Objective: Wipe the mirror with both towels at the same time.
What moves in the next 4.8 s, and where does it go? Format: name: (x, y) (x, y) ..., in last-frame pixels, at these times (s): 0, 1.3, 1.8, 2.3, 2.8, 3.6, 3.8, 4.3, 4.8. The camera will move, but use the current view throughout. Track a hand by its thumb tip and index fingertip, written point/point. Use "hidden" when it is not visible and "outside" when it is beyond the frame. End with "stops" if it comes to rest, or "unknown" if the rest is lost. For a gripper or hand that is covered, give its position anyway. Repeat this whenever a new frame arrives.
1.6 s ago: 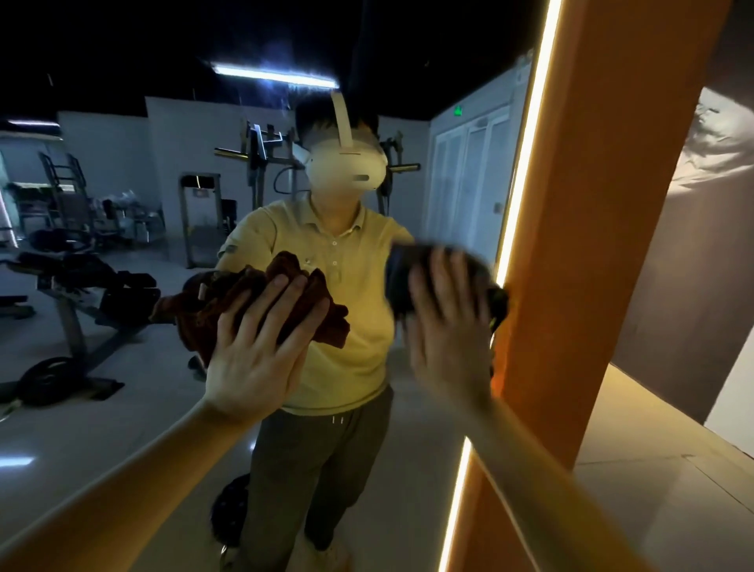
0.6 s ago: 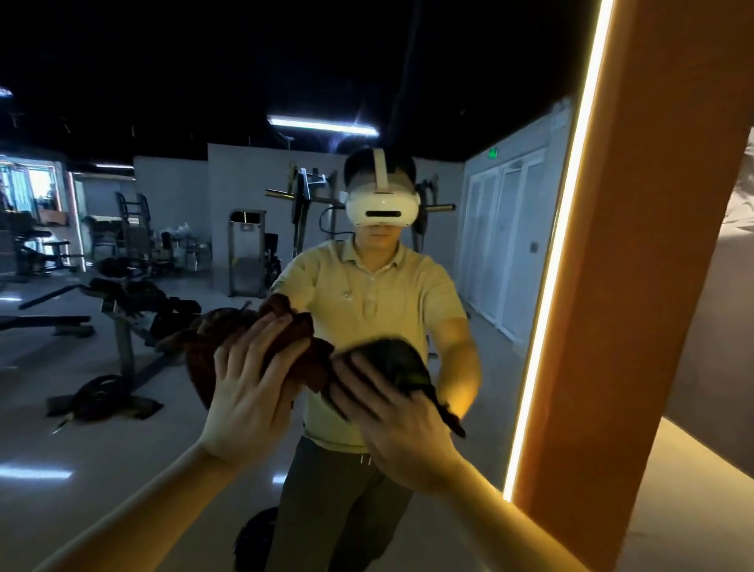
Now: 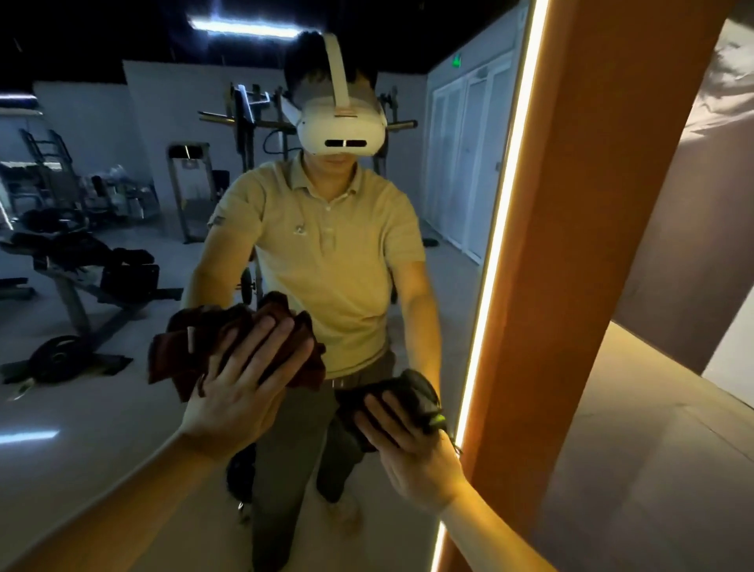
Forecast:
reddish-brown towel: (236, 344) (268, 426) (274, 464) (280, 464) (278, 468) (245, 478) (235, 484) (242, 496) (252, 528)
dark gray towel: (392, 409) (397, 436) (405, 521) (402, 522) (394, 475) (434, 433) (367, 428) (396, 433) (395, 499)
left hand: (283, 372)/(302, 334) (293, 452)/(321, 417) (304, 480)/(323, 458) (314, 481)/(326, 465) (313, 482)/(323, 464) (286, 486)/(291, 456) (272, 485)/(275, 461) (279, 505)/(290, 478) (284, 539)/(295, 513)
right hand: (380, 433)/(356, 406) (376, 448)/(385, 414) (377, 523)/(403, 497) (373, 524)/(401, 491) (362, 481)/(392, 448) (397, 436)/(418, 396) (333, 437)/(337, 402) (364, 437)/(377, 404) (369, 506)/(379, 474)

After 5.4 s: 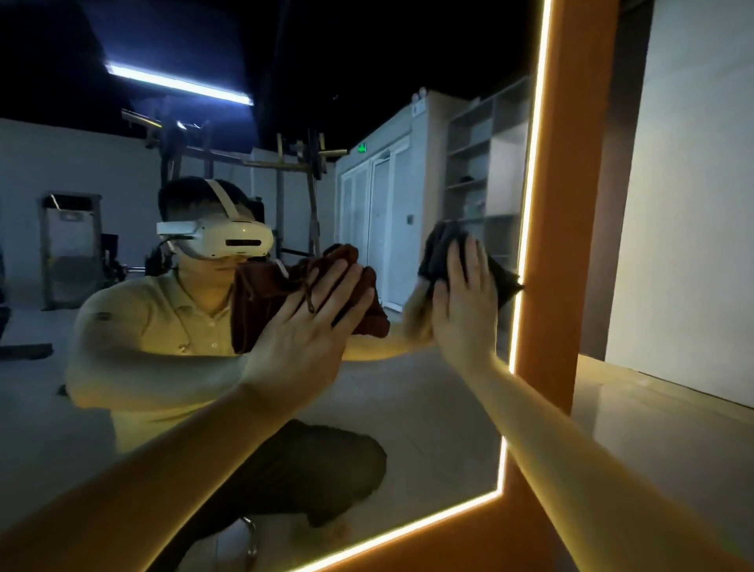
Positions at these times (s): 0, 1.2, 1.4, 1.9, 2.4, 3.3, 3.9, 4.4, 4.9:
reddish-brown towel: (306, 298) (316, 361) (320, 371) (319, 385) (321, 378) (323, 355) (322, 359) (305, 356) (272, 429)
dark gray towel: (465, 267) (459, 353) (451, 371) (436, 382) (413, 380) (382, 434) (398, 424) (378, 428) (394, 403)
left hand: (328, 328)/(358, 275) (350, 386)/(370, 341) (358, 398)/(374, 348) (353, 405)/(370, 360) (363, 403)/(377, 358) (362, 383)/(382, 339) (357, 376)/(375, 335) (337, 375)/(353, 328) (297, 442)/(309, 391)
right hand: (443, 278)/(455, 241) (472, 360)/(471, 344) (468, 376)/(467, 360) (452, 381)/(452, 369) (428, 376)/(436, 363) (363, 437)/(385, 391) (380, 422)/(390, 376) (354, 441)/(363, 391) (375, 405)/(401, 362)

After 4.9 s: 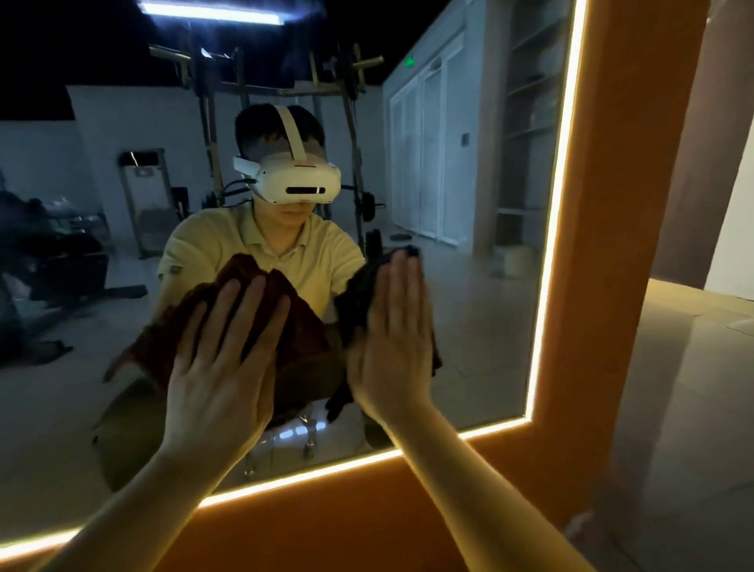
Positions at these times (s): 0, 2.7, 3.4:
reddish-brown towel: (233, 336) (163, 398) (179, 396)
dark gray towel: (383, 313) (274, 456) (305, 426)
left hand: (270, 352)/(274, 296) (216, 413)/(219, 364) (238, 419)/(232, 366)
right hand: (361, 316)/(390, 264) (289, 451)/(290, 421) (300, 455)/(296, 411)

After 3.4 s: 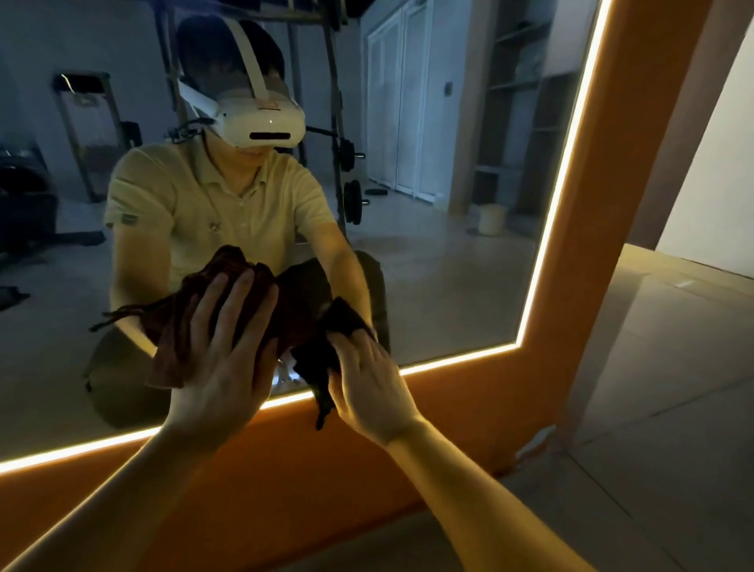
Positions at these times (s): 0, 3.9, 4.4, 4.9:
reddish-brown towel: (214, 314) hidden hidden outside
dark gray towel: (331, 346) hidden hidden outside

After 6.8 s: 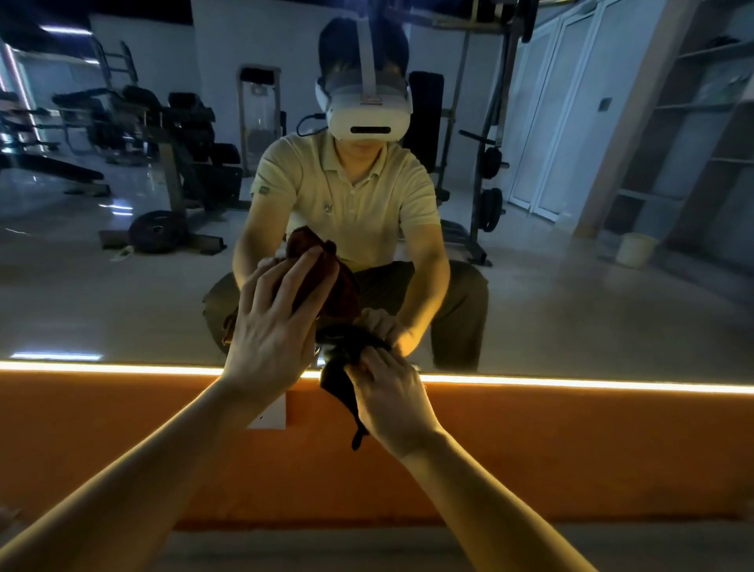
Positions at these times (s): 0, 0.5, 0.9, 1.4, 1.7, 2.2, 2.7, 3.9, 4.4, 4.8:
reddish-brown towel: (304, 281) (300, 285) (298, 284) (284, 282) (304, 290) (317, 285) (312, 281) (247, 281) stops
dark gray towel: (351, 363) (325, 364) (516, 355) (349, 352) (487, 348) (502, 329) (402, 352) (454, 364) (454, 360) (368, 359)
left hand: (314, 308)/(325, 259) (308, 309)/(320, 261) (313, 305)/(322, 266) (295, 307)/(305, 262) (318, 308)/(329, 268) (331, 307)/(342, 265) (331, 305)/(343, 264) (257, 304)/(261, 263) stops
right hand: (356, 381)/(349, 368) (324, 377)/(314, 358) (515, 365)/(520, 354) (354, 387)/(349, 366) (487, 362)/(491, 349) (527, 337)/(530, 325) (411, 369)/(418, 341) (436, 387)/(436, 380) (440, 381)/(437, 370) (353, 382)/(338, 364)

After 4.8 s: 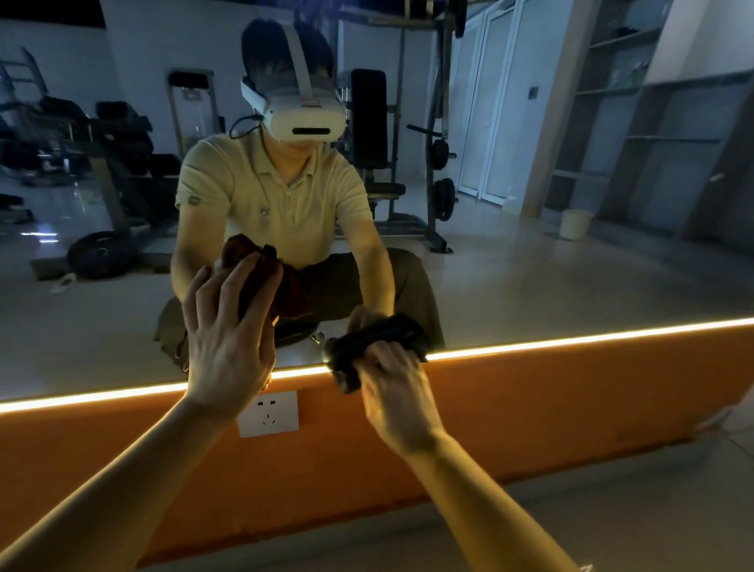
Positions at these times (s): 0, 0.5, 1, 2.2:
reddish-brown towel: (251, 285) (249, 285) (213, 297) (228, 388)
dark gray towel: (375, 347) (325, 346) (437, 281) (376, 322)
left hand: (266, 308)/(267, 265) (263, 310)/(266, 267) (225, 309)/(217, 268) (224, 319)/(235, 302)
right hand: (363, 371)/(347, 356) (325, 368)/(312, 339) (447, 288)/(459, 281) (384, 289)/(391, 290)

